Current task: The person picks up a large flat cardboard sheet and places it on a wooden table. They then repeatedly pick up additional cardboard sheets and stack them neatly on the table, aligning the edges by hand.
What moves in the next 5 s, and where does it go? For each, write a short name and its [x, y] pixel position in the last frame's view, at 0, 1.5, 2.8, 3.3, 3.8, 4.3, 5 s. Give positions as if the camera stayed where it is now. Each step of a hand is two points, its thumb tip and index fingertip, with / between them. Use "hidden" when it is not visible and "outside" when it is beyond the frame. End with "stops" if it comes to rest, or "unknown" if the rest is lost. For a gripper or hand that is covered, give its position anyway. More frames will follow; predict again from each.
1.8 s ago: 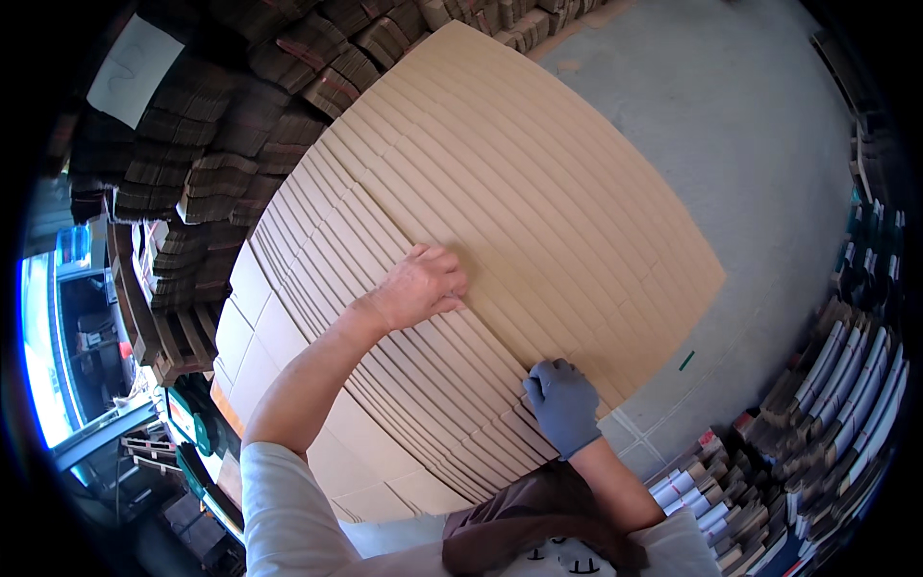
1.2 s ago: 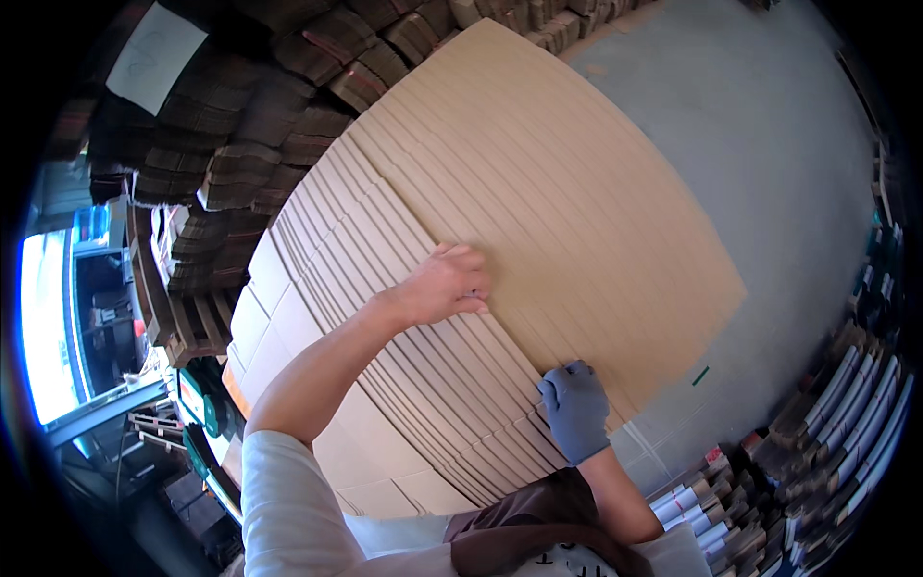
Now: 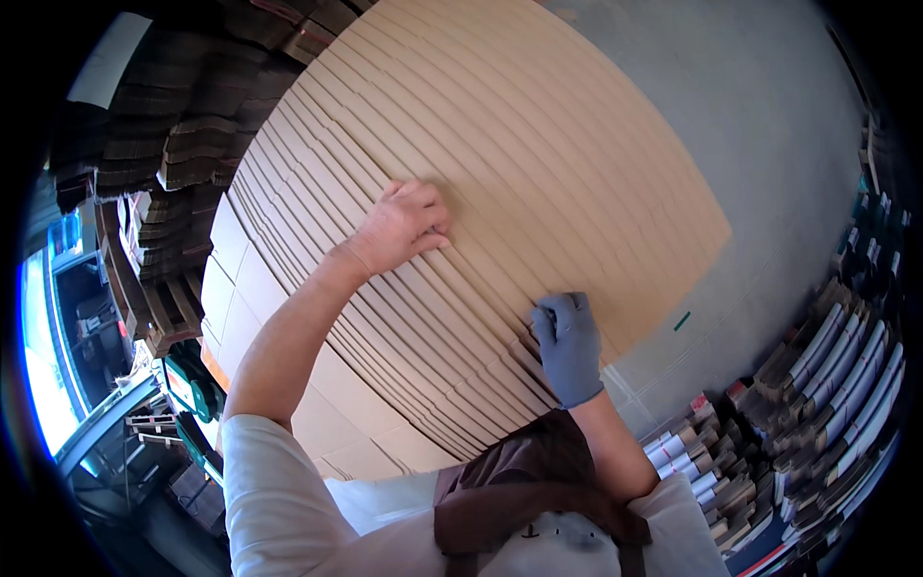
fanned stack of flat brown cardboard sheets: [476, 188] [447, 185] [466, 217] [466, 220] [454, 196] [468, 208] [456, 195]
left hand: [441, 246]/[435, 232] [449, 265]/[437, 249] [489, 323]/[487, 310] [487, 326]/[486, 311] [488, 324]/[486, 310] [490, 321]/[489, 310] [467, 303]/[464, 287]
right hand: [532, 316]/[540, 308] [493, 279]/[500, 235] [506, 296]/[506, 247] unknown

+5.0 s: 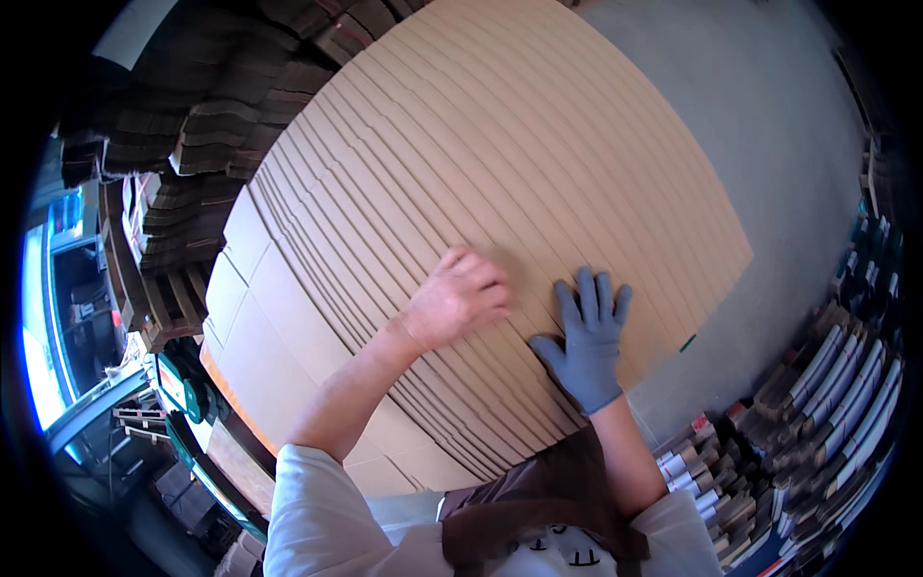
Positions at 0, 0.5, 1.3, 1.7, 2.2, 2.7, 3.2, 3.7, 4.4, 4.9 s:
left hand: [506, 319]/[505, 302] [483, 304]/[477, 286] [483, 304]/[477, 287] [481, 304]/[475, 288] [479, 300]/[474, 282] [470, 305]/[466, 286] [447, 270]/[439, 250] [447, 267]/[437, 248] [449, 257]/[440, 237] [445, 254]/[434, 232]
right hand: [534, 338]/[560, 286] [540, 340]/[563, 287] [540, 342]/[563, 286] [539, 342]/[562, 286] [543, 336]/[567, 282] [509, 344]/[519, 341] [517, 340]/[524, 343] [517, 339]/[524, 341] [516, 334]/[525, 339] [581, 313]/[595, 292]

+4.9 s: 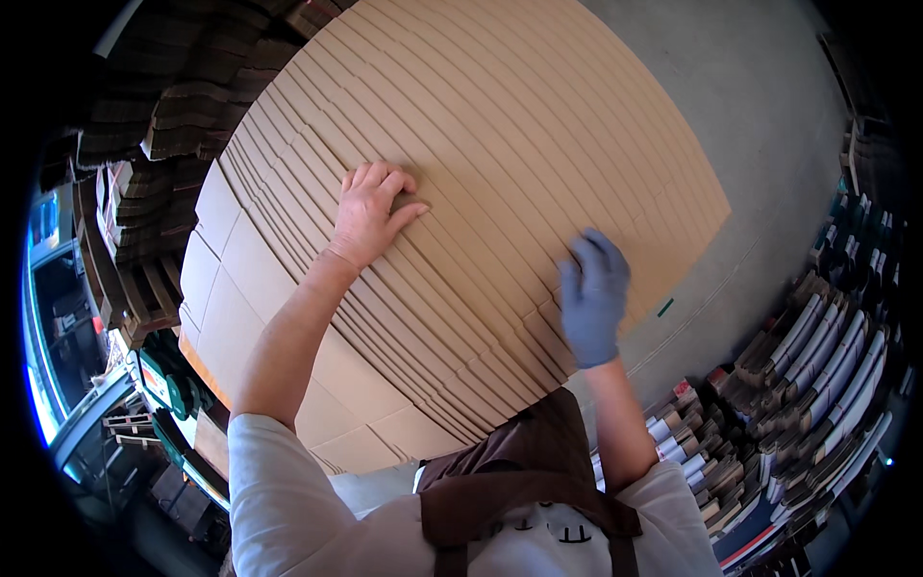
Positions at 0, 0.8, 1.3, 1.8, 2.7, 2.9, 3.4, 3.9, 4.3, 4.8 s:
fanned stack of flat brown cardboard sheets: [469, 176] [444, 165] [445, 161] [447, 159] [452, 160] [452, 166] [453, 174] [450, 165] stops
left hand: [418, 211]/[408, 189] [434, 242]/[422, 223] [435, 244]/[423, 223] [428, 243]/[418, 222] [429, 244]/[419, 225] [429, 242]/[417, 222] [427, 240]/[417, 223] [277, 110]/[273, 90] [277, 106]/[276, 91] [292, 137]/[295, 118]
right hand: [558, 265]/[572, 242] [474, 261]/[488, 215] [477, 260]/[491, 213] [476, 259]/[488, 212] [476, 260]/[489, 212] [477, 258]/[490, 211] [474, 333]/[485, 322] stops

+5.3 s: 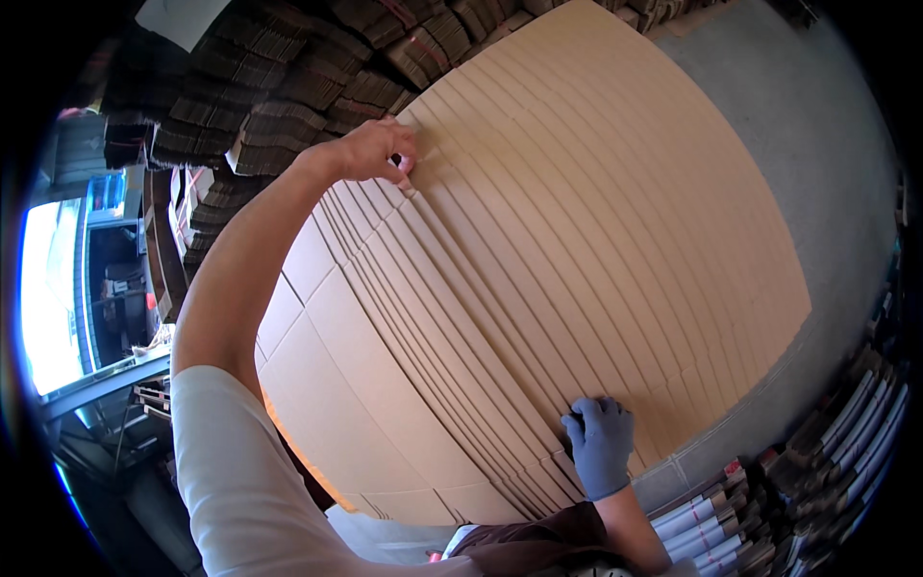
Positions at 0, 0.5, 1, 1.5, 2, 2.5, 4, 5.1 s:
fanned stack of flat brown cardboard sheets: [560, 248] [556, 247] [557, 249] [573, 292] [589, 308] [578, 302] [559, 293] [552, 276]
left hand: [399, 188]/[397, 173] [401, 186]/[398, 171] [405, 183]/[407, 164] [512, 352]/[513, 325] [518, 344]/[509, 312] [520, 342]/[512, 314] [528, 395]/[528, 371] [517, 394]/[511, 375]
right hand: [566, 418]/[577, 410] [566, 417]/[578, 411] [567, 415]/[577, 410] [607, 407]/[613, 402] [585, 447]/[592, 442] [574, 417]/[584, 405] [565, 383]/[567, 353] [552, 388]/[569, 353]

